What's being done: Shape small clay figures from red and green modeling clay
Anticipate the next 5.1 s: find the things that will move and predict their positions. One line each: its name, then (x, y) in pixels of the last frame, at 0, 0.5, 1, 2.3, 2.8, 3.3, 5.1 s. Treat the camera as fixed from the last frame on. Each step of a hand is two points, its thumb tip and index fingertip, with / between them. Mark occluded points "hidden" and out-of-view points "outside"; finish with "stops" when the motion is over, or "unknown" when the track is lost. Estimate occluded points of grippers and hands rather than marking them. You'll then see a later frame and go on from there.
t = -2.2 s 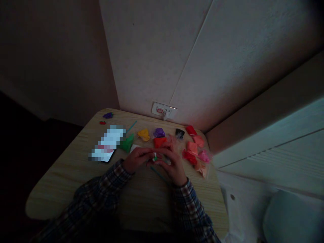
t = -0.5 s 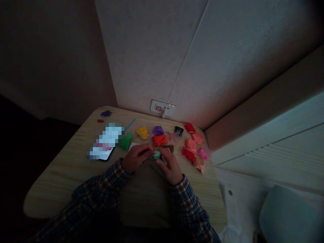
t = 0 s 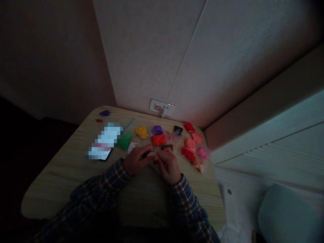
clear bag of white clay: (132, 146) (132, 146) (132, 146) (132, 146) (137, 149) (139, 150) (150, 143)
thin teal sculpting stick: (156, 172) (156, 172) hidden hidden hidden (158, 150) (164, 152)
left hand: (157, 156)/(152, 160) (153, 151)/(149, 160) (160, 162)/(153, 159) (131, 131)/(137, 129) (137, 154)/(139, 143) (141, 153)/(142, 146) (143, 139)/(146, 140)
right hand: (155, 156)/(155, 166) (152, 159)/(151, 167) (155, 154)/(156, 163) (156, 164)/(160, 163) (158, 157)/(158, 159) (159, 152)/(157, 153) (160, 153)/(158, 161)

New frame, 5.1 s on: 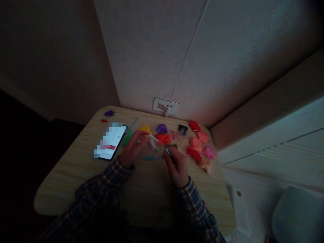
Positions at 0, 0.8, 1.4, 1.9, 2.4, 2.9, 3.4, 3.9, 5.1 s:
clear bag of white clay: (154, 143) (153, 147) (154, 150) (155, 150) (156, 149) (155, 150) (155, 147) (129, 129) (138, 143)
thin teal sculpting stick: (168, 152) (164, 150) (162, 155) (162, 155) (165, 150) (169, 146) (173, 142) (203, 139) (154, 156)
left hand: (147, 139)/(150, 139) (149, 141)/(147, 146) (151, 143)/(150, 149) (155, 146)/(157, 150) (155, 143)/(157, 148) (150, 146)/(152, 151) (148, 142)/(148, 150) (124, 127)/(129, 129) (155, 149)/(159, 148)
right hand: (165, 153)/(162, 161) (166, 153)/(161, 156) (164, 157)/(160, 162) (164, 156)/(160, 160) (163, 153)/(156, 154) (161, 151)/(155, 153) (174, 145)/(170, 153) (206, 142)/(200, 149) (155, 157)/(152, 155)

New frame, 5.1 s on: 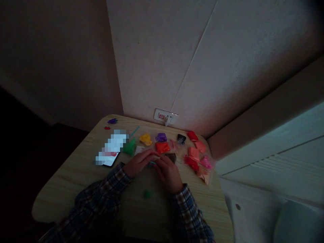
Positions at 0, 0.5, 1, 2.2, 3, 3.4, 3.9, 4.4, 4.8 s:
pale green and white clay lump: hidden hidden hidden (138, 147) (151, 155) (162, 157) (160, 159) (154, 157) (155, 156)
small green clay ball: (147, 194) (154, 174) (159, 158) (162, 159) stops
thin teal sculpting stick: (153, 163) (151, 161) (147, 161) (150, 164) (152, 177) stops
left hand: (155, 157)/(159, 156) (145, 146)/(150, 149) (144, 144)/(146, 148) (144, 146)/(146, 145) (154, 155)/(158, 146) (159, 163)/(159, 144) (160, 166)/(159, 149) (156, 157)/(153, 156) (153, 153)/(154, 156)
right hand: (155, 164)/(152, 163) (145, 209)/(143, 201) (158, 159)/(155, 149) (149, 168)/(146, 172) (152, 158)/(156, 147) (165, 152)/(164, 156) (162, 154)/(162, 158) (156, 160)/(158, 160) (156, 158)/(155, 165)

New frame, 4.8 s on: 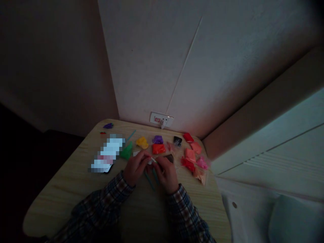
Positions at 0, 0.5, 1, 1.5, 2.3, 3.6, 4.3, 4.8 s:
pale green and white clay lump: (152, 161) (163, 129) (171, 125) (170, 130) (187, 133) (176, 142) (178, 139) (172, 130)
left hand: (150, 157)/(151, 160) (167, 131)/(166, 129) (168, 120)/(169, 130) (171, 134)/(170, 136) (171, 147)/(186, 127) (184, 147)/(176, 139) (170, 135)/(178, 129) (177, 139)/(174, 124)
right hand: (153, 163)/(152, 169) (171, 136)/(161, 133) (166, 127)/(175, 140) (176, 132)/(164, 141) (179, 129)/(188, 150) (184, 130)/(180, 149) (186, 135)/(180, 152) (188, 130)/(165, 142)

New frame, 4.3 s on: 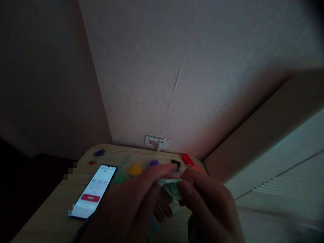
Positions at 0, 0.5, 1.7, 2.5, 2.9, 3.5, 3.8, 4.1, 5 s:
pale green and white clay lump: (171, 188) (163, 179) (165, 182) (168, 188) (172, 172) (164, 174) (158, 170) (161, 179) (173, 184)
left hand: (161, 184)/(172, 171) (170, 190)/(166, 166) (161, 181)/(161, 185) (172, 193)/(162, 200) (156, 176)/(168, 168) (166, 178)/(165, 170) (160, 174)/(162, 172) (161, 173)/(162, 190) (166, 188)/(167, 195)
right hand: (180, 184)/(175, 206) (180, 188)/(155, 196) (170, 196)/(163, 194) (175, 190)/(170, 222) (170, 184)/(164, 191) (185, 185)/(153, 183) (173, 178)/(162, 191) (149, 188)/(164, 193) (180, 193)/(174, 204)

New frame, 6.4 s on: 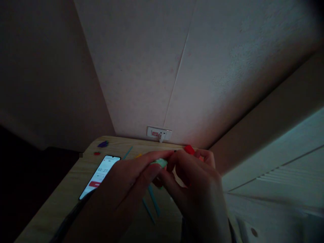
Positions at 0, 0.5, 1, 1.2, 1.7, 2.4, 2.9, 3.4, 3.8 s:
pale green and white clay lump: (160, 163) (162, 169) (169, 164) (175, 161) (163, 166) (176, 163) (169, 169) (181, 163) (179, 181)
left hand: (160, 164)/(174, 153) (154, 156)/(156, 168) (159, 168)/(172, 156) (169, 181)/(177, 155) (154, 162)/(164, 167) (168, 183)/(179, 153) (159, 167)/(172, 171) (167, 179)/(182, 150) (183, 185)/(187, 165)
right hand: (155, 163)/(167, 178) (170, 174)/(158, 197) (165, 164)/(173, 184) (166, 162)/(176, 182) (167, 170)/(162, 194) (165, 160)/(172, 179) (183, 165)/(162, 195) (180, 163)/(172, 183) (177, 166)/(184, 208)

